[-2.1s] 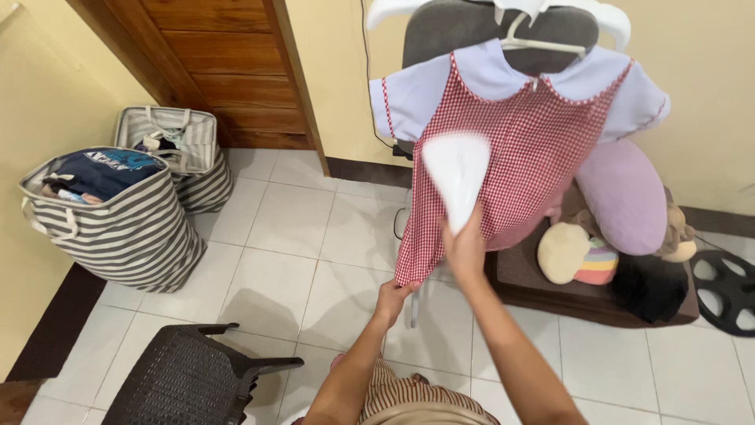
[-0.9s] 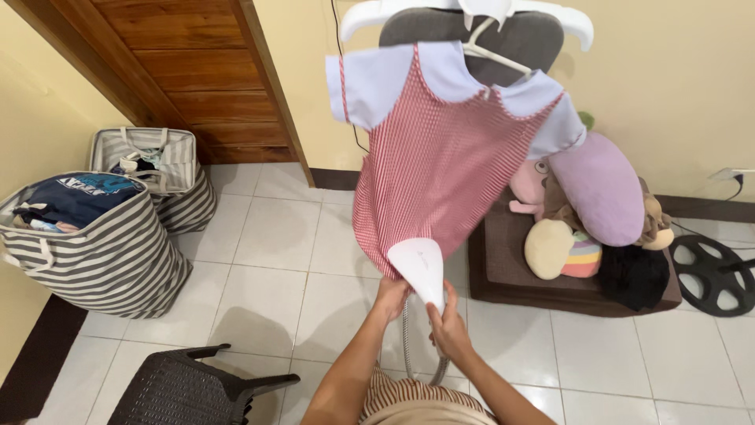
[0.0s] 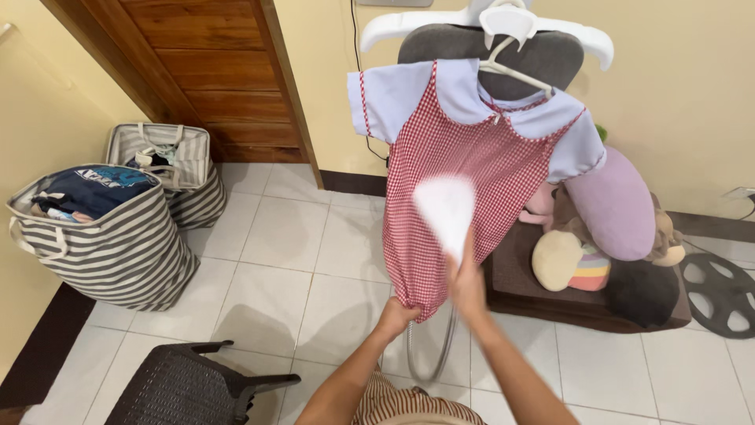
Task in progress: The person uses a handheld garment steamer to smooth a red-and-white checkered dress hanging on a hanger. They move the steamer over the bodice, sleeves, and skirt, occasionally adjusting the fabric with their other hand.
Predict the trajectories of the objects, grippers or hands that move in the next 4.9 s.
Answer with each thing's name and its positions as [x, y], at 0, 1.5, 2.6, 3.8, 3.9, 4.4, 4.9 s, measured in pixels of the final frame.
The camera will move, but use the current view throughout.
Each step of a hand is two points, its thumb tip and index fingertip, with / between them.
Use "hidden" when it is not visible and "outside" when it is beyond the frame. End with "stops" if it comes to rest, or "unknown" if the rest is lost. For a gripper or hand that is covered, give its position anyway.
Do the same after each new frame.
white handheld garment steamer head: [447, 210] [433, 150] [475, 237] [529, 266] [501, 279] [476, 253] [437, 272]
red-and-white checkered dress on a hanger: [466, 171] [481, 165] [449, 173] [453, 179] [449, 180] [431, 172] [413, 172]
left hand: [420, 307]/[422, 303] [408, 307]/[411, 302] [438, 327]/[441, 319] [367, 287]/[409, 273] [408, 289]/[426, 277] [428, 317]/[433, 300] [406, 298]/[416, 294]
right hand: [449, 253]/[473, 226] [429, 201]/[462, 171] [473, 272]/[503, 239] [517, 312]/[554, 285] [498, 325]/[530, 296] [476, 294]/[503, 264] [438, 308]/[467, 277]

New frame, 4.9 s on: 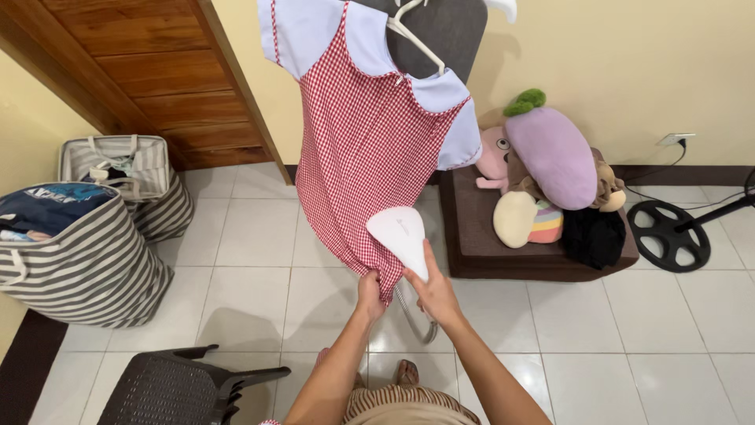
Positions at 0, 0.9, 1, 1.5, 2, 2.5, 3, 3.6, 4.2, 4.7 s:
white handheld garment steamer head: [401, 236] [431, 243] [440, 241] [389, 225] [383, 220] [398, 201] [407, 231] [353, 280] [340, 229] [375, 146]
red-and-white checkered dress on a hanger: [372, 148] [394, 153] [395, 151] [421, 143] [422, 144] [425, 142] [404, 146] [410, 141] [443, 147] [447, 139]
left hand: [380, 271]/[389, 266] [337, 246]/[348, 239] [337, 243]/[346, 237] [376, 283]/[381, 277] [373, 283]/[375, 277] [384, 292]/[386, 287] [335, 258]/[343, 251] [338, 287]/[340, 275] [340, 285]/[340, 283] [339, 290]/[342, 287]
right hand: [406, 269]/[430, 238] [435, 291]/[457, 249] [440, 288]/[465, 250] [394, 258]/[417, 222] [388, 258]/[412, 225] [377, 247]/[423, 204] [405, 285]/[435, 236] [365, 322]/[380, 284] [347, 263]/[365, 228] [370, 192]/[399, 164]

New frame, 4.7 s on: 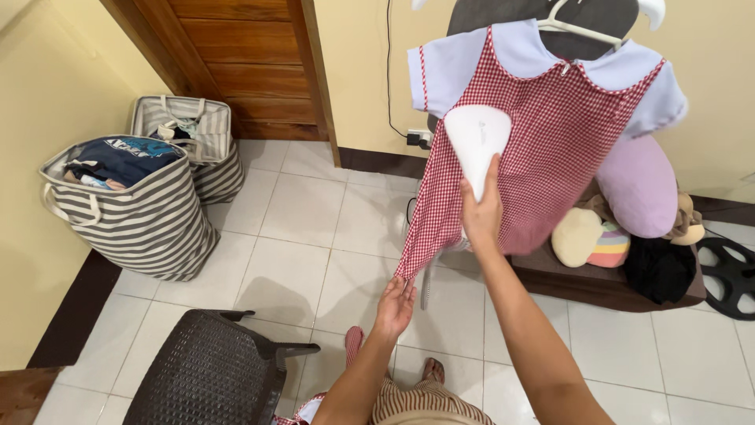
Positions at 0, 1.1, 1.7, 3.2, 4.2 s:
white handheld garment steamer head: [477, 142] [434, 230] [450, 151] [444, 251] [487, 180]
red-and-white checkered dress on a hanger: [537, 144] [517, 140] [529, 143] [494, 140] [506, 139]
left hand: [400, 278]/[402, 276] [390, 274]/[390, 276] [390, 277]/[390, 275] [427, 274]/[427, 265] [431, 286]/[429, 280]
right hand: [464, 186]/[497, 163] [439, 272]/[460, 240] [440, 193]/[472, 165] [447, 289]/[467, 260] [479, 223]/[508, 192]

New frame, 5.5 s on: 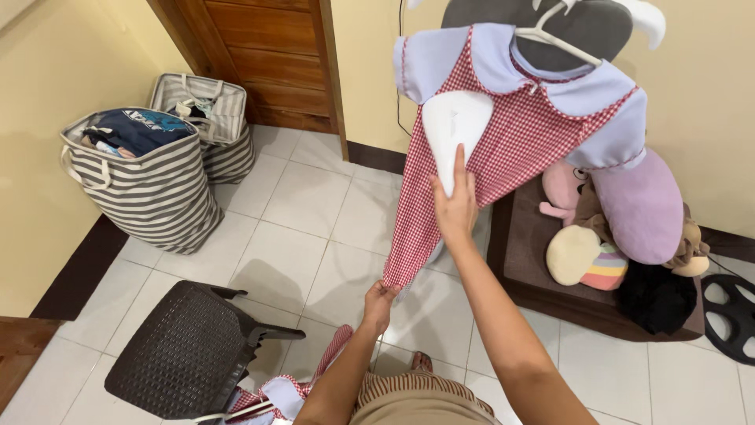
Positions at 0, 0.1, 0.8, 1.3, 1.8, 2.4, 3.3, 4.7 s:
white handheld garment steamer head: [455, 131] [459, 121] [461, 162] [486, 175] [454, 133] [450, 86] [461, 83] [466, 97]
red-and-white checkered dress on a hanger: [501, 144] [505, 140] [507, 147] [501, 138] [511, 111] [491, 100] [494, 107] [501, 101]
left hand: [399, 284]/[394, 283] [399, 284]/[394, 285] [401, 289]/[401, 281] [429, 287]/[417, 271] [381, 120]/[380, 116] [387, 83]/[383, 82] [385, 97]/[383, 95] [384, 89]/[382, 90]
right hand: [432, 174]/[464, 142] [436, 166]/[468, 135] [444, 204]/[474, 178] [485, 212]/[520, 189] [455, 182]/[481, 146] [466, 135]/[480, 93] [489, 117]/[484, 79] [477, 140]/[491, 100]

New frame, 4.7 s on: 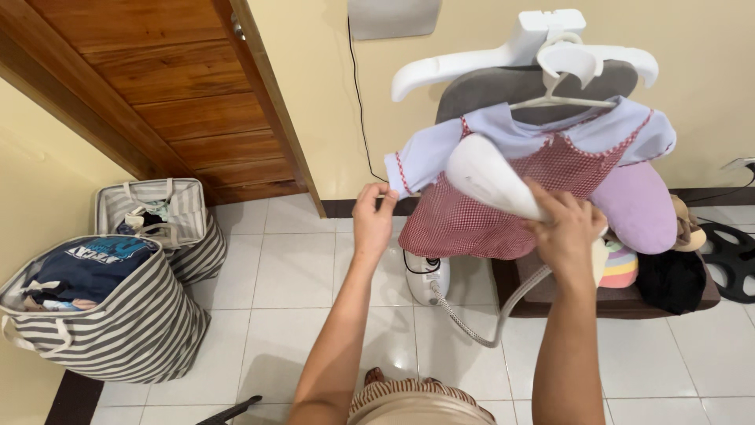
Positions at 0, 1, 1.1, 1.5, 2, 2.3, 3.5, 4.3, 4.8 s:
white handheld garment steamer head: [490, 179] [488, 193] [470, 194] [513, 216] [491, 181] [435, 238] [385, 268] [396, 241] [390, 260]
red-and-white checkered dress on a hanger: [531, 177] [522, 184] [513, 183] [488, 180] [502, 189] [507, 199] [501, 185] [503, 188] [509, 195]
left hand: [394, 191]/[390, 191] [391, 194]/[380, 184] [394, 199]/[386, 189] [399, 207]/[376, 183] [425, 249]/[416, 251] [422, 279]/[419, 263] [370, 285]/[370, 284] [375, 290]/[371, 290] [376, 290]/[374, 290]
right hand: [516, 222]/[523, 180] [501, 240]/[517, 206] [493, 244]/[503, 209] [500, 261]/[530, 238] [485, 231]/[514, 210] [437, 279]/[458, 259] [391, 298]/[408, 277] [395, 277]/[417, 254] [391, 295]/[414, 272]

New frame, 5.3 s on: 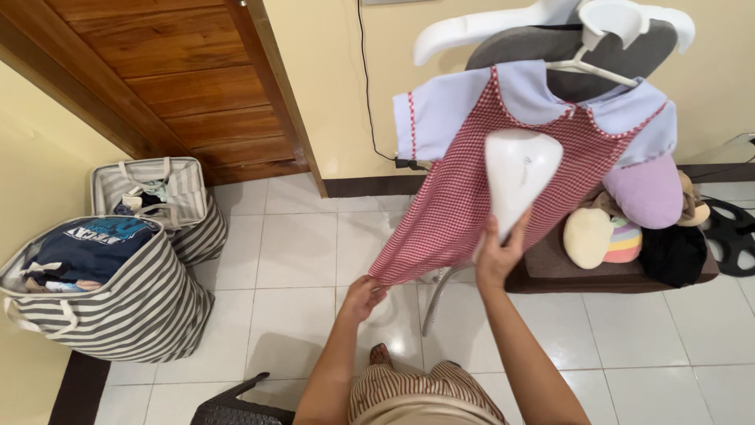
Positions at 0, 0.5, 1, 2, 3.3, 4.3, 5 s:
white handheld garment steamer head: [519, 172] [565, 249] [518, 291] [589, 195] [529, 304] [608, 194] [582, 227]
red-and-white checkered dress on a hanger: [531, 168] [498, 185] [522, 189] [512, 179] [481, 195] [485, 198] [477, 191]
left hand: [378, 279]/[381, 275] [385, 307]/[386, 291] [489, 344]/[475, 322] [485, 340]/[475, 322] [507, 352]/[507, 332] [505, 372]/[502, 363] [511, 362]/[512, 354]
right hand: [490, 214]/[532, 201] [563, 292]/[577, 268] [539, 337]/[548, 301] [587, 243]/[621, 217] [546, 343]/[559, 312] [590, 245]/[621, 220] [578, 269]/[609, 245]

